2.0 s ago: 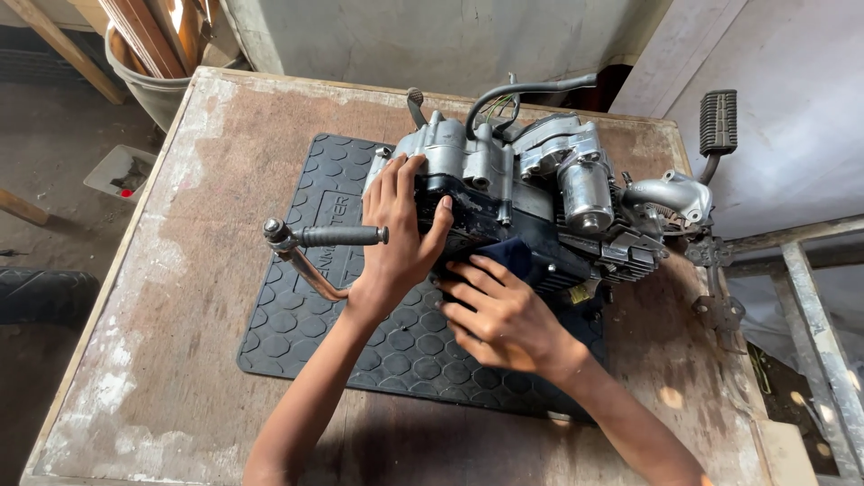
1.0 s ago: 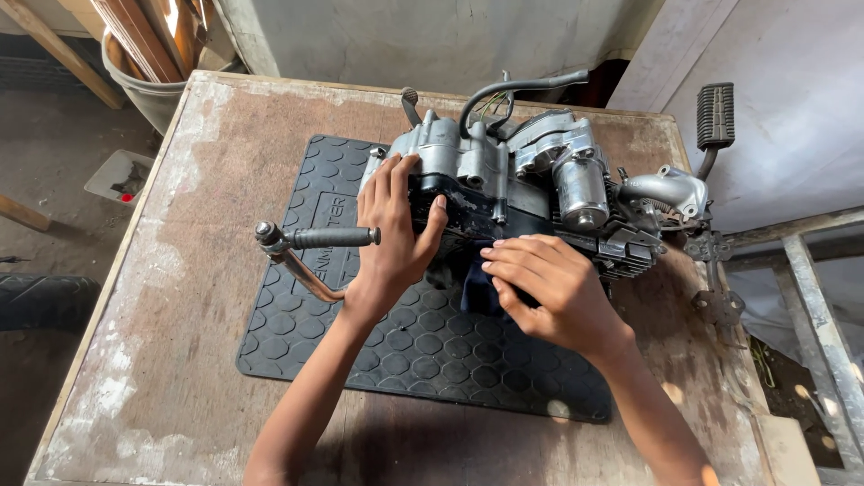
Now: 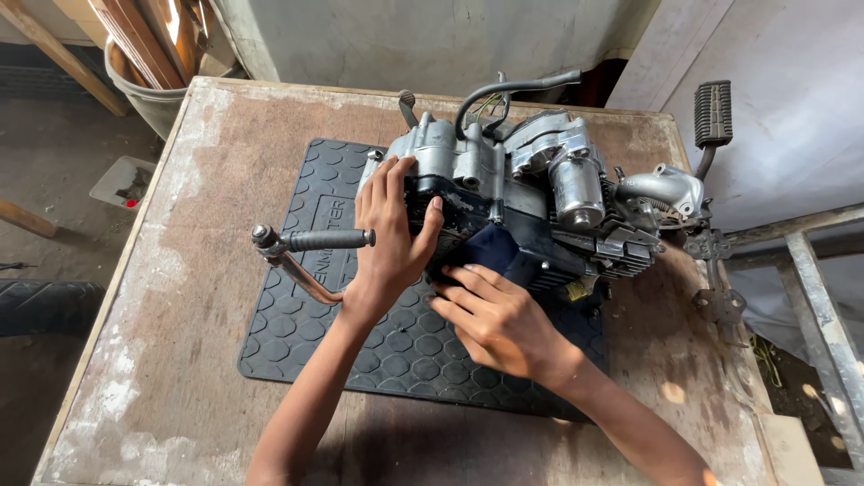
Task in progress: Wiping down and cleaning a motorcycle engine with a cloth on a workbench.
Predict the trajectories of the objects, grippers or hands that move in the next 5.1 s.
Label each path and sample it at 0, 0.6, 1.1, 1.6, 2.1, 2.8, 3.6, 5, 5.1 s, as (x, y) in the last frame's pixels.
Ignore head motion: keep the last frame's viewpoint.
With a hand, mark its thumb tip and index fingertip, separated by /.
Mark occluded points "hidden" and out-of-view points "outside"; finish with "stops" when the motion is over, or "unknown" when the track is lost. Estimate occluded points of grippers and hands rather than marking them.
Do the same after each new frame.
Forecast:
dark blue cloth: (489, 254) (488, 257) (494, 267) (495, 268) (498, 257) (513, 253) (526, 239) (507, 247) (497, 253)
right hand: (452, 307)/(432, 297) (430, 320)/(437, 298) (466, 293)/(465, 271) (472, 283)/(468, 271) (440, 306)/(437, 298) (452, 299)/(450, 292) (486, 276)/(476, 259) (452, 301)/(445, 291) (450, 309)/(437, 297)

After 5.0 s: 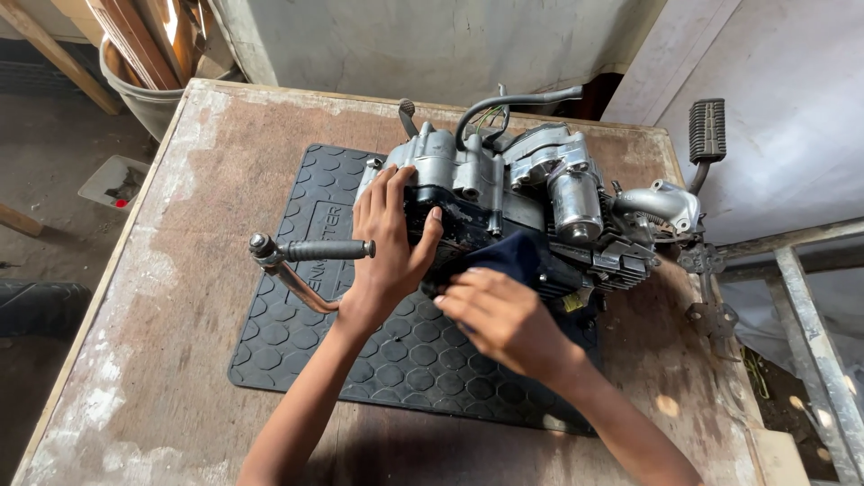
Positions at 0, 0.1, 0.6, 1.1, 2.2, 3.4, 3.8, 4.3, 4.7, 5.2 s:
dark blue cloth: (505, 259) (495, 264) (535, 262) (520, 253) (495, 266) (508, 264) (503, 267) (500, 267) (493, 272) (503, 274)
right hand: (449, 313)/(442, 302) (447, 320)/(433, 308) (486, 282)/(479, 270) (471, 298)/(467, 285) (432, 329)/(433, 299) (462, 306)/(462, 285) (450, 314)/(449, 297) (448, 319)/(447, 301) (433, 333)/(437, 309) (443, 322)/(441, 300)

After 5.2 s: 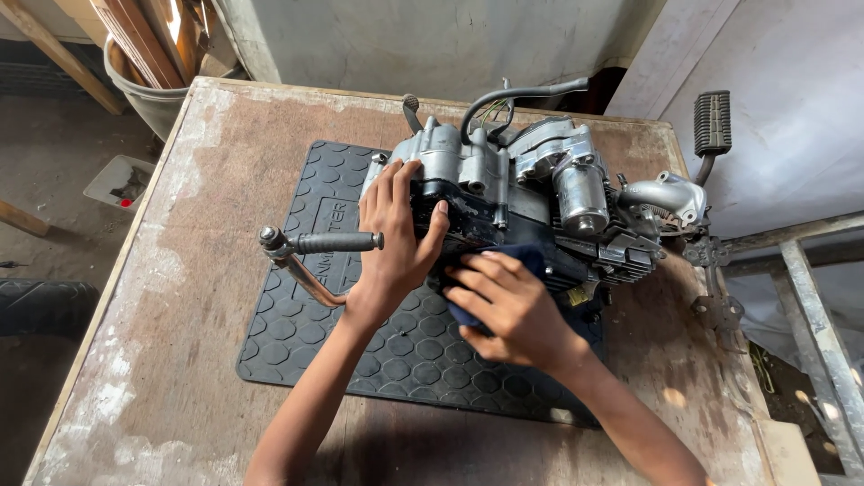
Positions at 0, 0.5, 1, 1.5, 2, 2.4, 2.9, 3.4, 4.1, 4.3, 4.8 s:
dark blue cloth: (510, 266) (513, 269) (509, 266) (506, 260) (506, 259) (511, 262) (497, 290) (504, 263) (504, 266) (498, 268) (503, 275)
right hand: (451, 315)/(449, 292) (463, 305)/(456, 282) (481, 292)/(474, 276) (458, 302)/(451, 292) (462, 304)/(454, 294) (465, 302)/(460, 288) (482, 302)/(474, 289) (456, 304)/(452, 285) (462, 307)/(452, 286) (459, 305)/(448, 288) (474, 316)/(466, 290)

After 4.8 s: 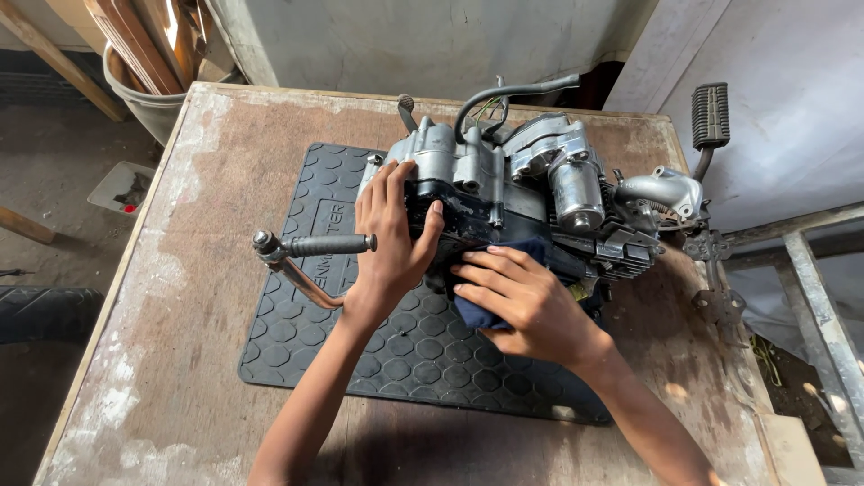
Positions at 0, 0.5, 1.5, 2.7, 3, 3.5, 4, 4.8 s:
dark blue cloth: (499, 273) (493, 270) (481, 268) (476, 258) (477, 259) (465, 256) (457, 264) (477, 298)
left hand: (441, 204)/(414, 163) (441, 204)/(412, 161) (477, 337)/(499, 283) (511, 311)/(549, 297) (501, 312)/(549, 294) (491, 304)/(541, 280) (505, 320)/(550, 277) (460, 278)/(528, 271)
right hand: (471, 314)/(462, 288) (444, 315)/(441, 293) (540, 151)/(532, 134) (550, 139)/(537, 127) (554, 141)/(541, 127) (573, 136)/(556, 124) (576, 137)/(557, 129) (502, 207)/(485, 190)

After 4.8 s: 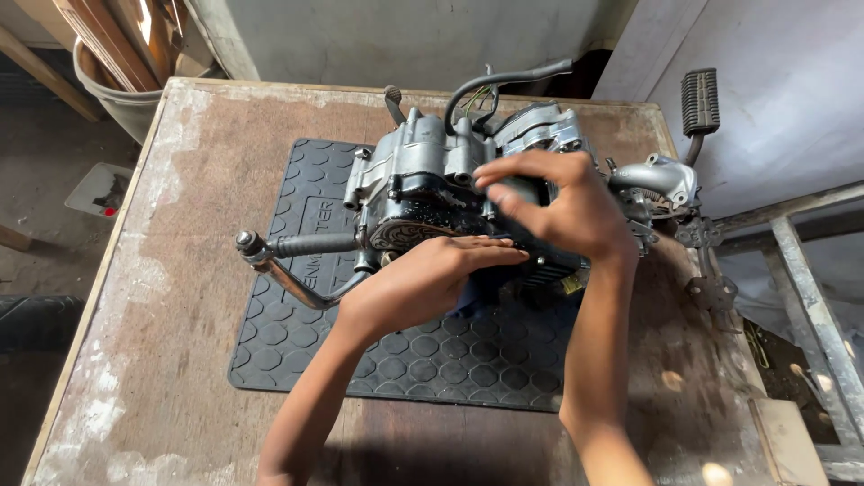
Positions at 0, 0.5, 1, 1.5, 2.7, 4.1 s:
dark blue cloth: (473, 286) (476, 251) (476, 251) (464, 254) (466, 243) (462, 254)
left hand: (454, 266)/(523, 257) (489, 316)/(518, 273) (513, 343)/(549, 278) (466, 325)/(481, 262) (484, 295)/(499, 258) (479, 305)/(494, 266)
right hand: (495, 192)/(477, 175) (488, 210)/(468, 180) (493, 199)/(470, 175) (487, 197)/(466, 172) (500, 171)/(491, 156) (512, 157)/(497, 154)

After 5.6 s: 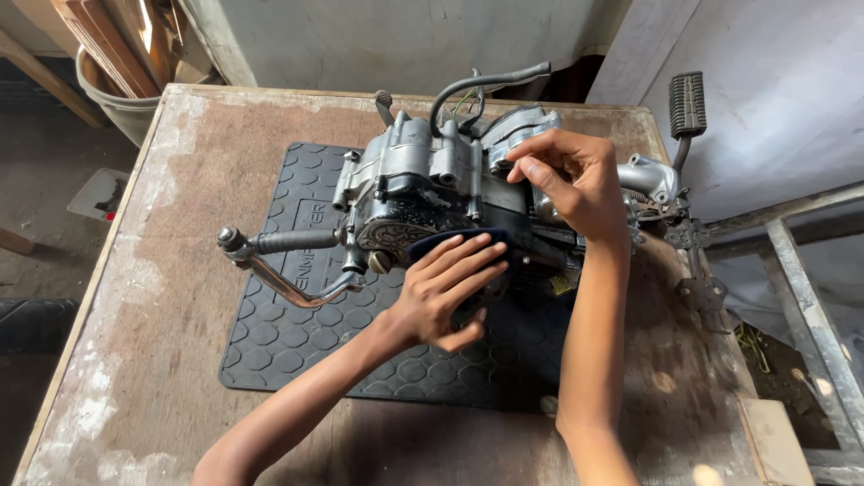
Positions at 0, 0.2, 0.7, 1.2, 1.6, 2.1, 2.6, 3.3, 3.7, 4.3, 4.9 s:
dark blue cloth: (455, 247) (458, 247) (470, 244) (456, 266) (455, 252) (468, 242) (449, 265) (451, 262) (450, 246) stops
left hand: (489, 311)/(508, 264) (489, 308)/(509, 270) (500, 307)/(520, 273) (460, 323)/(484, 282) (479, 310)/(508, 268) (497, 305)/(519, 263) (458, 324)/(477, 283) (456, 313)/(466, 277) (484, 303)/(505, 267) (497, 303)/(511, 262) (482, 318)/(510, 261)
right hand: (521, 159)/(508, 154) (526, 160)/(514, 154) (520, 159)/(508, 155) (519, 161)/(506, 159) (527, 160)/(515, 159) (511, 169)/(499, 170) (505, 166)/(491, 169) (500, 166)/(485, 167) (497, 169)/(486, 168) (499, 164)/(487, 165) (500, 161)/(490, 163)

